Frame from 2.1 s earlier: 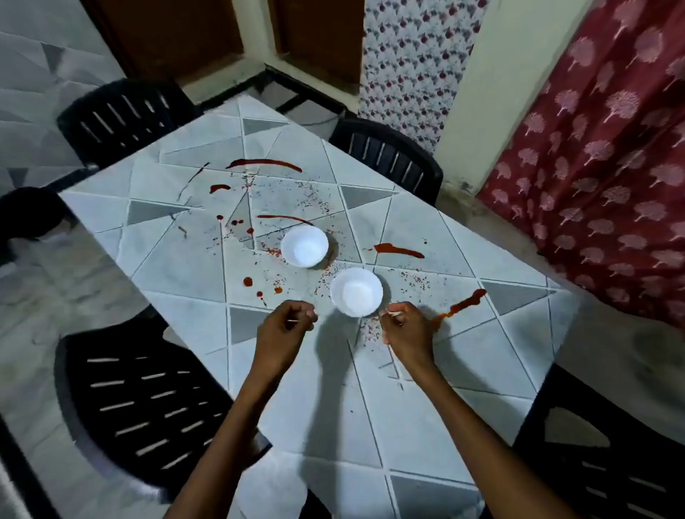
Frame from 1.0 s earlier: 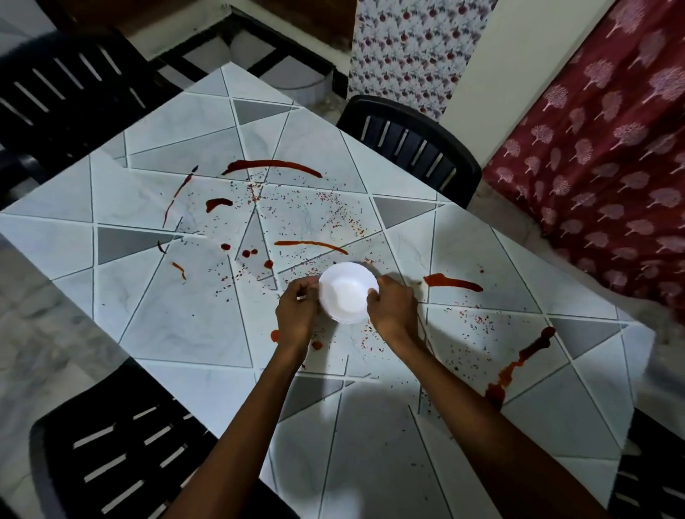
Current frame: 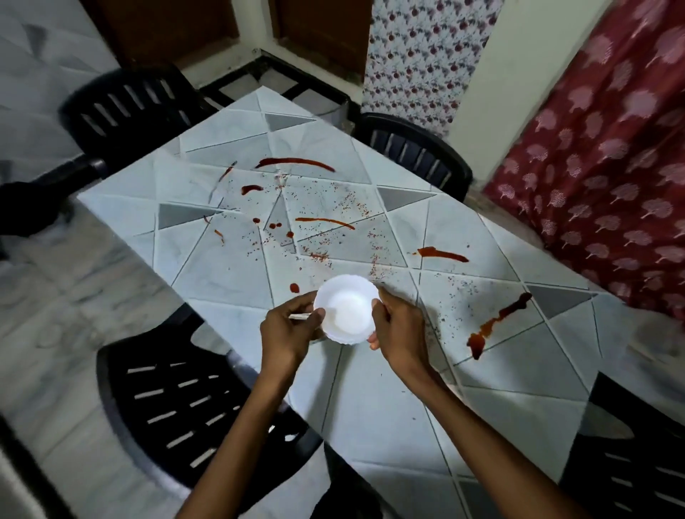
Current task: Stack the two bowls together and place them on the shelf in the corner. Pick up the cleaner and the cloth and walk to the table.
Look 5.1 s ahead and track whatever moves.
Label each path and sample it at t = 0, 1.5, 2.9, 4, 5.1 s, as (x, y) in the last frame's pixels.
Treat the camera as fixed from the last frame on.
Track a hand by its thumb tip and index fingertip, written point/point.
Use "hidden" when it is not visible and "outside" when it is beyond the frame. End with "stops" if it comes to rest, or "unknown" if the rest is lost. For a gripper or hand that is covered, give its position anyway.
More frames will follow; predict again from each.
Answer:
white bowl: (348, 308) outside outside outside outside
left hand: (321, 314)/(318, 299) outside outside outside outside
right hand: (381, 301)/(373, 291) outside outside outside outside

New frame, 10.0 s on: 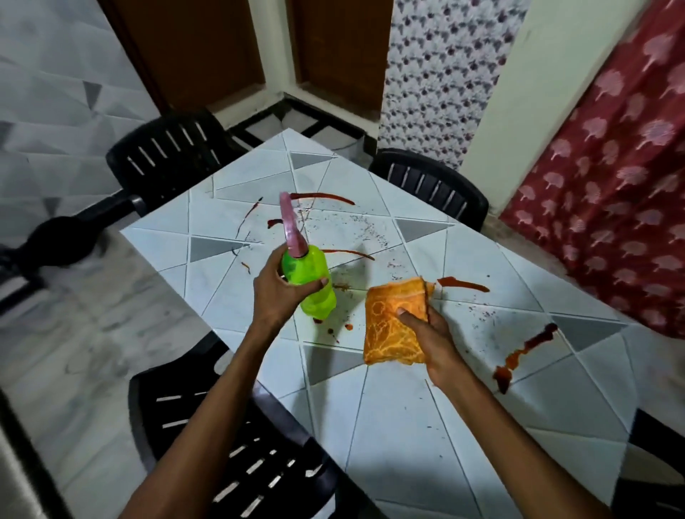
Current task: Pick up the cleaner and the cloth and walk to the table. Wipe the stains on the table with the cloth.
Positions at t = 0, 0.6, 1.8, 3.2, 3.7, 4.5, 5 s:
green spray bottle with pink nozzle: (306, 270) (262, 248) stops
orange patterned cloth: (396, 321) (363, 296) (633, 405) (506, 280) (402, 267) (505, 348) (373, 294)
left hand: (326, 284)/(299, 250) (280, 254)/(251, 229) (483, 368)/(479, 335) (402, 300)/(392, 276) (381, 300)/(369, 277) (389, 323)/(376, 292) (375, 329)/(358, 296)
right hand: (396, 312)/(398, 302) (360, 286)/(365, 279) (636, 405)/(653, 397) (515, 288)/(518, 275) (409, 274)/(410, 249) (504, 348)/(517, 345) (374, 297)/(380, 283)

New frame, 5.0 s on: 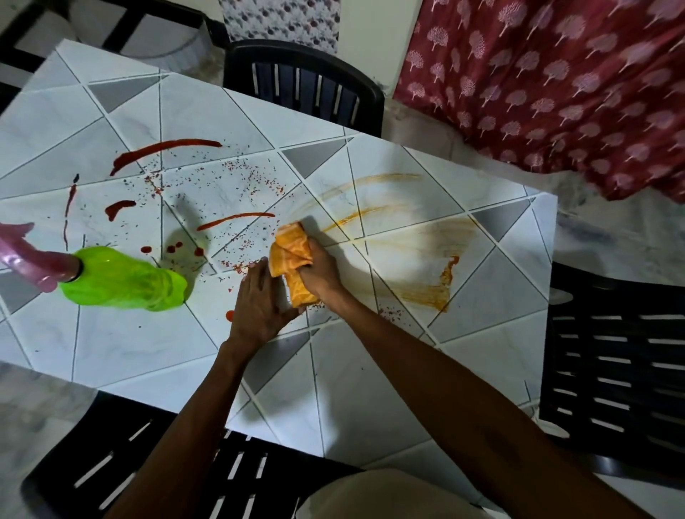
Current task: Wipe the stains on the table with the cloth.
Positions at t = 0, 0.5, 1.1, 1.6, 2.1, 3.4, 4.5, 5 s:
orange patterned cloth: (293, 262) (438, 311) (292, 287) (433, 339) (487, 385) (352, 363) (296, 317) (273, 275)
left hand: (310, 306)/(276, 269) (310, 316)/(280, 275) (300, 328)/(274, 286) (318, 340)/(295, 292) (359, 401)/(331, 356) (284, 384)/(260, 341) (238, 372)/(202, 335) (237, 368)/(195, 329)
right hand: (295, 266)/(297, 245) (435, 311)/(444, 295) (291, 287)/(300, 264) (433, 339)/(445, 314) (483, 383)/(492, 363) (349, 366)/(355, 350) (296, 317)/(289, 307) (270, 270)/(277, 250)

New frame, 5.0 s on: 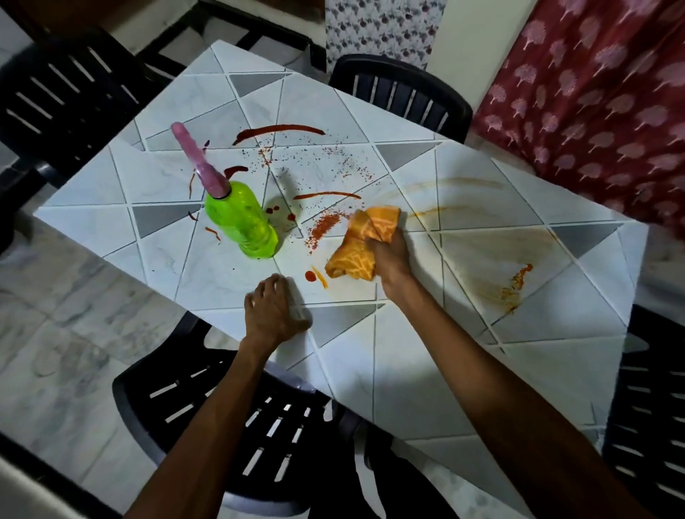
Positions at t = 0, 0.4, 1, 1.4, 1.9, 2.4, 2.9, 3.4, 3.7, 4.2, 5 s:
orange patterned cloth: (362, 243) (536, 326) (467, 275) (382, 213) (390, 215) (376, 179) (414, 176) (340, 175) (424, 206) (445, 293) (313, 322)
left hand: (312, 321)/(283, 279) (424, 335)/(407, 285) (397, 320)/(387, 269) (370, 298)/(351, 253) (364, 275)/(345, 246) (358, 266)/(343, 243) (359, 259)/(347, 234) (361, 260)/(345, 232) (366, 256)/(346, 230) (378, 302)/(377, 297) (229, 304)/(232, 299)
right hand: (362, 236)/(369, 223) (541, 326)/(547, 309) (461, 272)/(470, 264) (379, 211)/(380, 202) (393, 215)/(406, 201) (378, 173)/(383, 164) (415, 169)/(418, 163) (346, 174)/(346, 159) (426, 207)/(432, 183) (461, 288)/(440, 279) (304, 317)/(325, 290)

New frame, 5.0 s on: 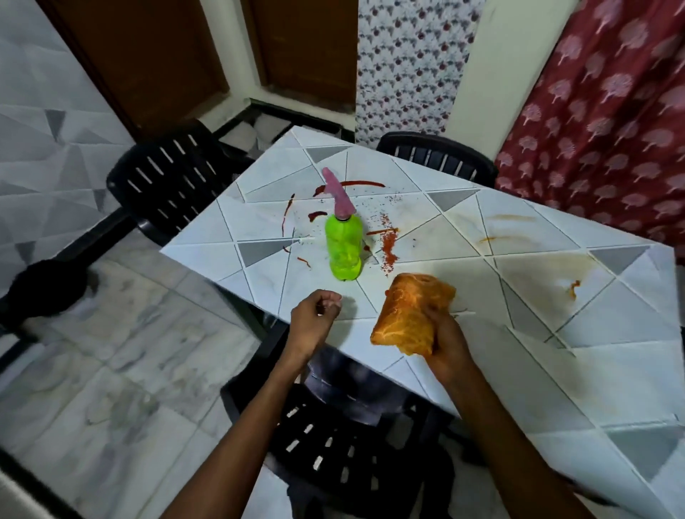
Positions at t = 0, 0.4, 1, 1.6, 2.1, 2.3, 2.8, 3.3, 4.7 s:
green spray bottle with pink nozzle: (345, 235) (345, 235) (346, 231) (370, 229) (496, 266) (528, 283) (536, 299) stops
orange patterned cloth: (411, 312) (385, 317) (355, 299) (386, 325) (462, 380) (473, 397) (468, 395) (460, 334) (379, 266)
left hand: (338, 303)/(340, 299) (311, 295)/(315, 290) (340, 253)/(334, 222) (370, 238)/(376, 211) (503, 275)/(513, 253) (536, 292)/(544, 273) (523, 310)/(545, 268) (355, 289)/(370, 260) (308, 251)/(325, 229)
right hand: (416, 298)/(410, 295) (384, 303)/(400, 300) (362, 295)/(370, 291) (393, 324)/(405, 327) (472, 383)/(483, 385) (483, 399)/(495, 403) (477, 398)/(489, 402) (463, 335)/(476, 339) (378, 263)/(389, 267)

